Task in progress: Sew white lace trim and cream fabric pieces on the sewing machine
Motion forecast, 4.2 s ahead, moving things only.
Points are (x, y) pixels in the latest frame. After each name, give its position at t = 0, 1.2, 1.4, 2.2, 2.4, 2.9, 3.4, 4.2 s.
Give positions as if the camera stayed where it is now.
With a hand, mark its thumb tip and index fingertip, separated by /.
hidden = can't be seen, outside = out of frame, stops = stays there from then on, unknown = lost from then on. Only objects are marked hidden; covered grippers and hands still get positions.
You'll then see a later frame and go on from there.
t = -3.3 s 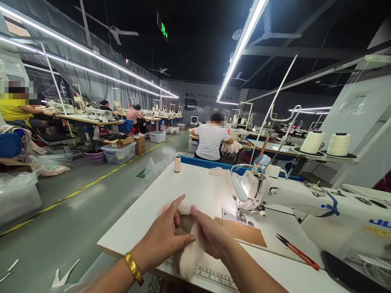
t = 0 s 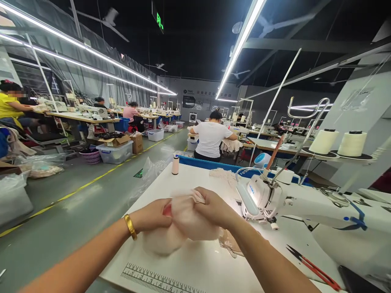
stack of pink and cream mesh pieces: (182, 221) (189, 228) (176, 242) stops
layers of cream mesh fabric: hidden hidden hidden (183, 221) (185, 219) (181, 206) (177, 203) (180, 188)
right hand: (197, 206)/(191, 202) (218, 234)/(207, 231) (217, 233)/(209, 234) (199, 221)/(195, 225) (197, 217)/(195, 224) (200, 190)/(197, 196) (202, 180)/(198, 187) (202, 175)/(199, 181)

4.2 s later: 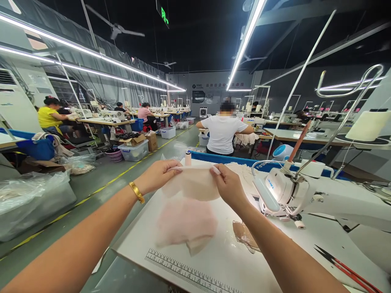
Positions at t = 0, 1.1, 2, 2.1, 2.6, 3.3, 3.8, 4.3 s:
layers of cream mesh fabric: (192, 182) (194, 214) (192, 207) (190, 199) (188, 195) (187, 198) (157, 265) (157, 279)
left hand: (183, 170)/(183, 174) (183, 226)/(181, 234) (182, 197)/(180, 205) (182, 185)/(182, 191) (181, 170)/(180, 177) (179, 172)/(178, 179) (159, 230)/(159, 244) (131, 280)/(137, 282)
right hand: (214, 169)/(211, 176) (214, 220)/(207, 222) (209, 204)/(204, 205) (209, 191)/(205, 193) (211, 175)/(208, 178) (217, 176)/(211, 178) (200, 250)/(201, 256) (198, 218)/(196, 222)

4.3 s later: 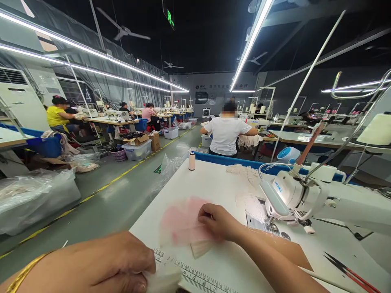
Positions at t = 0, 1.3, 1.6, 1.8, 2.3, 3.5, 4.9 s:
layers of cream mesh fabric: (164, 278) outside (154, 212) (155, 178) (190, 216) (192, 209) outside
left hand: (139, 279)/(144, 281) (144, 279)/(157, 282) unknown
right hand: (203, 219)/(201, 223) (205, 229)/(204, 234) (208, 222)/(205, 225) (207, 218)/(202, 220) (207, 210)/(205, 212) (207, 188)/(209, 189) (204, 230)/(201, 229)

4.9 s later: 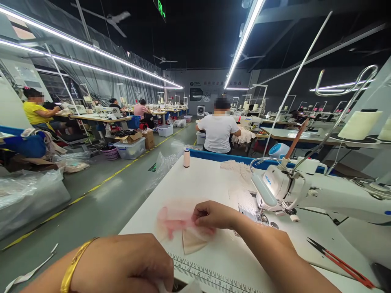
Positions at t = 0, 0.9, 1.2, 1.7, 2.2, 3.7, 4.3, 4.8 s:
layers of cream mesh fabric: (180, 287) (180, 290) (179, 253) (186, 223) (184, 227) hidden hidden hidden
single sheer cream fabric piece: hidden hidden hidden hidden hidden (204, 215) (202, 215) (170, 161)
left hand: outside/(172, 292) outside (191, 228)/(190, 226) (185, 199)/(182, 198) (175, 212)/(174, 206) (197, 213)/(195, 219) (198, 208)/(190, 215) (171, 155)/(170, 161)
right hand: (199, 224)/(195, 223) (197, 218)/(196, 219) (199, 192)/(195, 191) (196, 200)/(199, 199) (199, 212)/(201, 205) (221, 213)/(216, 213) (213, 212)/(210, 208) (210, 221)/(203, 217)

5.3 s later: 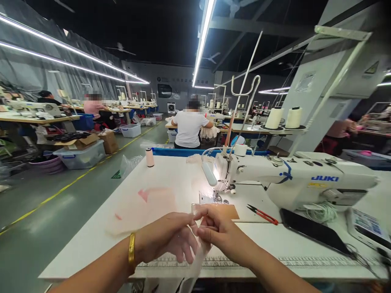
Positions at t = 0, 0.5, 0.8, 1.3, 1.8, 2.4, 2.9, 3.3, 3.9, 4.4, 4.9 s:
single sheer cream fabric piece: (197, 252) (217, 219) (218, 217) stops
left hand: (199, 218)/(195, 236) (215, 212)/(207, 218) (213, 205)/(204, 214) (211, 200)/(203, 210) (209, 200)/(201, 210) (209, 200)/(201, 210) (209, 200)/(201, 211) (211, 200)/(204, 210) (210, 199)/(202, 209) (210, 197)/(204, 207) (212, 200)/(205, 209)
right hand: (197, 230)/(196, 221) (226, 209)/(230, 214) (227, 202)/(230, 209) (229, 200)/(231, 208) (231, 198)/(233, 207) (232, 198)/(234, 208) (232, 197)/(235, 208) (229, 200)/(230, 206) (231, 198)/(232, 205) (228, 212)/(232, 213) (232, 197)/(233, 204)

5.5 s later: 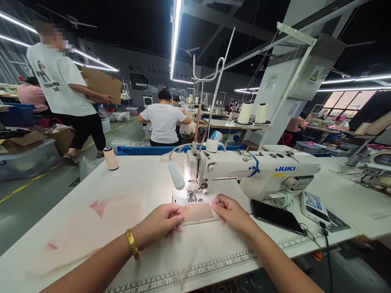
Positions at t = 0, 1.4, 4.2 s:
stack of pink and cream mesh pieces: (93, 228) (93, 228) (103, 229)
left hand: (190, 217)/(181, 223) (183, 219)/(177, 226) (100, 210)/(96, 212)
right hand: (211, 204)/(215, 210) (212, 208)/(217, 217) (213, 222)/(216, 230)

